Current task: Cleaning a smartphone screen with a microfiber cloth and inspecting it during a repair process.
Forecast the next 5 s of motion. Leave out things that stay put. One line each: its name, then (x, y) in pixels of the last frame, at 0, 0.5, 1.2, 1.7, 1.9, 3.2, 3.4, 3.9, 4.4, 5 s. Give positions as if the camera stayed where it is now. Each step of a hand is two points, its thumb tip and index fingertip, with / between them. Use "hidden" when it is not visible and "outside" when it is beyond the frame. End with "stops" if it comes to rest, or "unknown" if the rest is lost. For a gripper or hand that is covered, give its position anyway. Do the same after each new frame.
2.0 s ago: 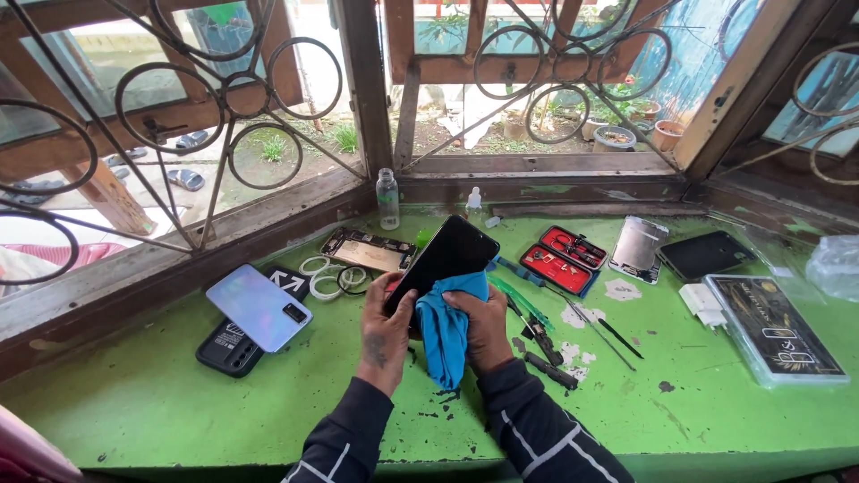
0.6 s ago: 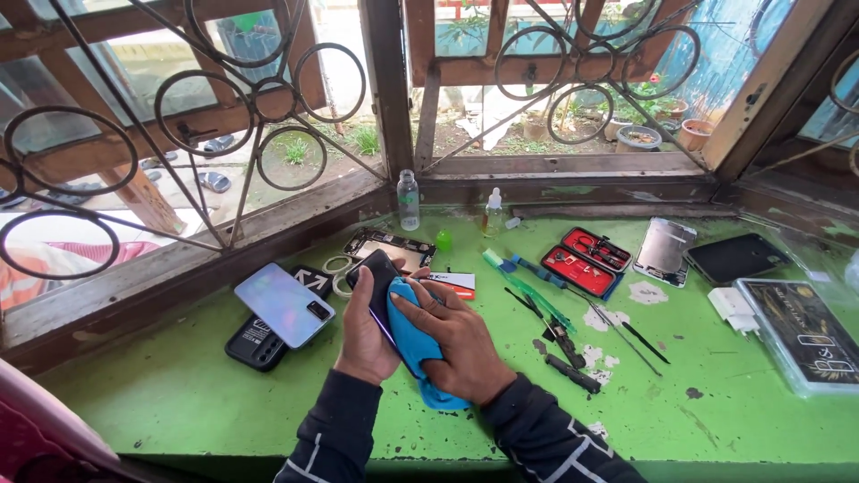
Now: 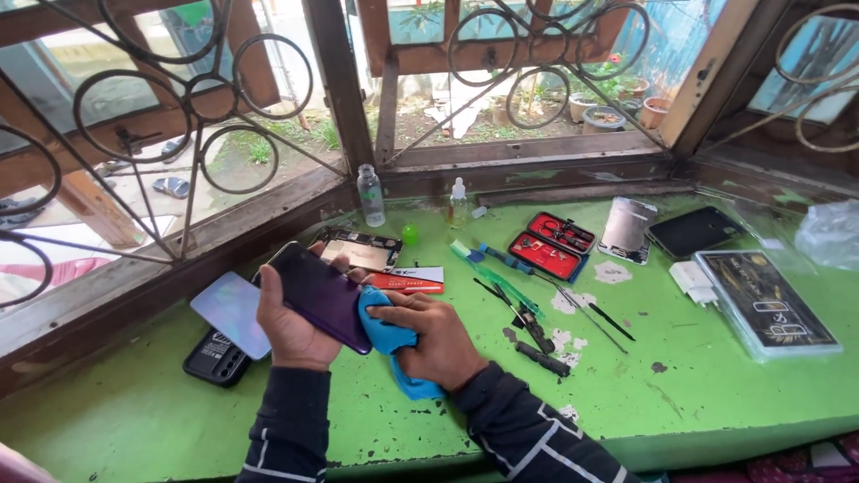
black smartphone with purple back: (319, 298) (327, 311) (326, 314) (348, 297) (364, 283) (375, 345) (387, 355) (401, 355) stops
blue microfiber cloth: (395, 342) (470, 290) (483, 293) stops
left hand: (259, 270)/(320, 249) (273, 279)/(326, 264) (276, 282)/(317, 274) (286, 278)/(322, 273) (321, 276)/(329, 265) (329, 327)/(322, 321) (333, 349)/(337, 324) (353, 366)/(344, 347) (358, 362)/(343, 359) (357, 366)/(357, 349)
right hand: (400, 340)/(364, 309) (472, 274)/(475, 234) (362, 373)/(364, 319) (389, 333)/(380, 321) (409, 318)/(402, 306) (418, 351)/(417, 354) (435, 351)/(432, 353) (443, 336)/(441, 334) (444, 338)/(442, 333) (442, 328)/(437, 320)

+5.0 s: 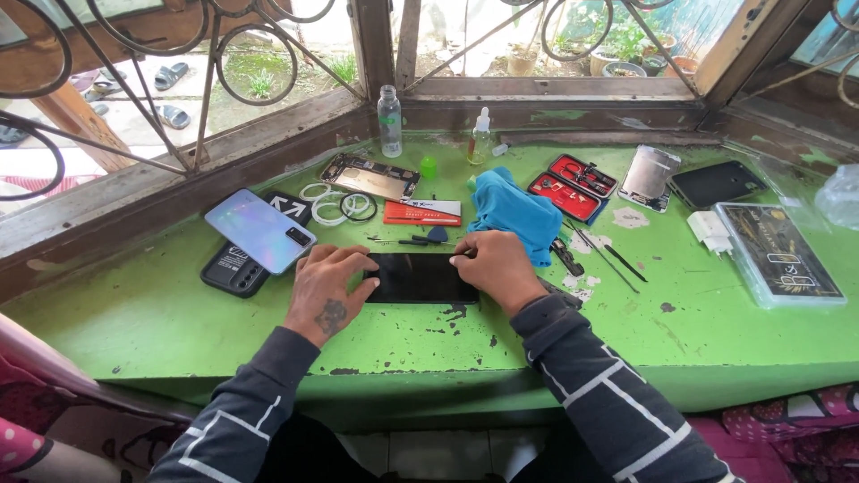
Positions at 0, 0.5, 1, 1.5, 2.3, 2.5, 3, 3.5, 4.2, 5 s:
left hand: (372, 287)/(373, 270) (385, 293)/(372, 273) (385, 293)/(373, 275) (382, 259)/(386, 246) (396, 236)/(401, 228) (396, 235)/(402, 224) (403, 226)/(409, 223) (408, 228)/(411, 224) (407, 223)/(405, 222) (552, 250)/(547, 252)
right hand: (459, 256)/(453, 249) (461, 265)/(456, 258) (461, 277)/(457, 271) (468, 272)/(463, 257) (474, 268)/(467, 252) (475, 270)/(467, 252) (474, 270)/(467, 252) (473, 270)/(466, 252) (475, 268)/(468, 251) (459, 301)/(473, 314)

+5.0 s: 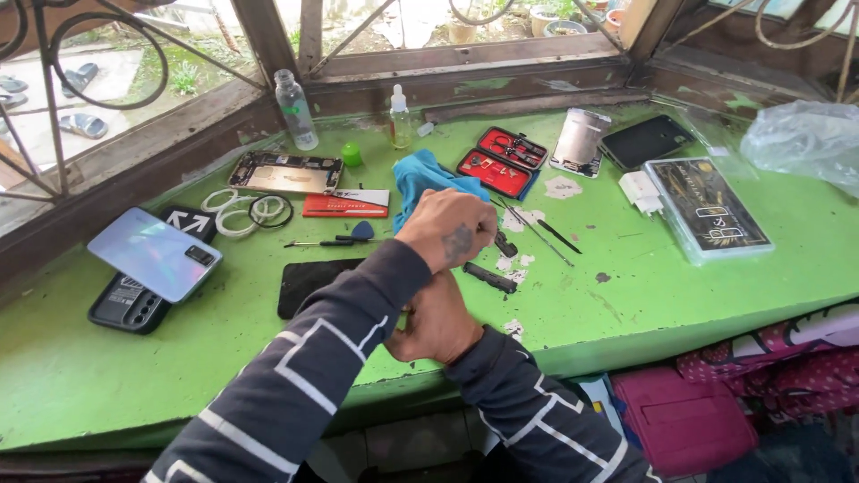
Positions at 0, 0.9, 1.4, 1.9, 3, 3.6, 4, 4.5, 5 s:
left hand: (484, 235)/(480, 238) (487, 181)/(488, 189) (478, 194)/(480, 204) (484, 185)/(482, 196) (332, 220)/(346, 219) (341, 222)/(350, 219) (342, 224)/(342, 220) (472, 239)/(471, 243) (496, 248)/(498, 247)
right hand: (380, 309)/(397, 320) (368, 296)/(395, 308) (370, 295)/(400, 304) (376, 296)/(409, 305) (368, 281)/(389, 293) (371, 277)/(389, 291) (373, 280)/(389, 291) (386, 288)/(408, 310) (386, 285)/(406, 300)

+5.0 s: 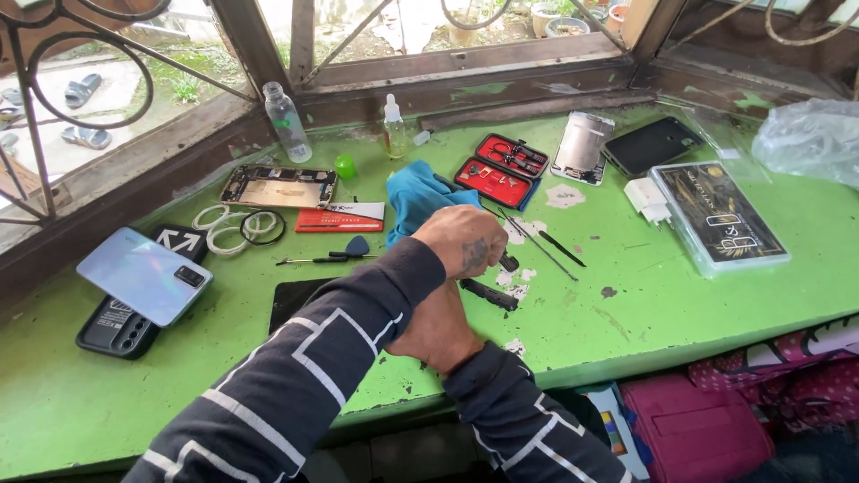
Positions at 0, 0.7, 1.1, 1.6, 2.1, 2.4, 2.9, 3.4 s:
left hand: (498, 260)/(500, 258) (359, 237)/(362, 225) (311, 317)/(307, 306) (324, 329)/(316, 311) (313, 305)/(303, 289) (288, 294)/(281, 272) (276, 287)/(275, 274) (276, 288)/(275, 275)
right hand: (382, 303)/(403, 319) (383, 287)/(388, 299) (402, 279)/(390, 274) (385, 295)/(378, 290) (392, 263)/(375, 259) (384, 252)/(370, 253) (382, 259)/(372, 257) (381, 268)/(372, 262)

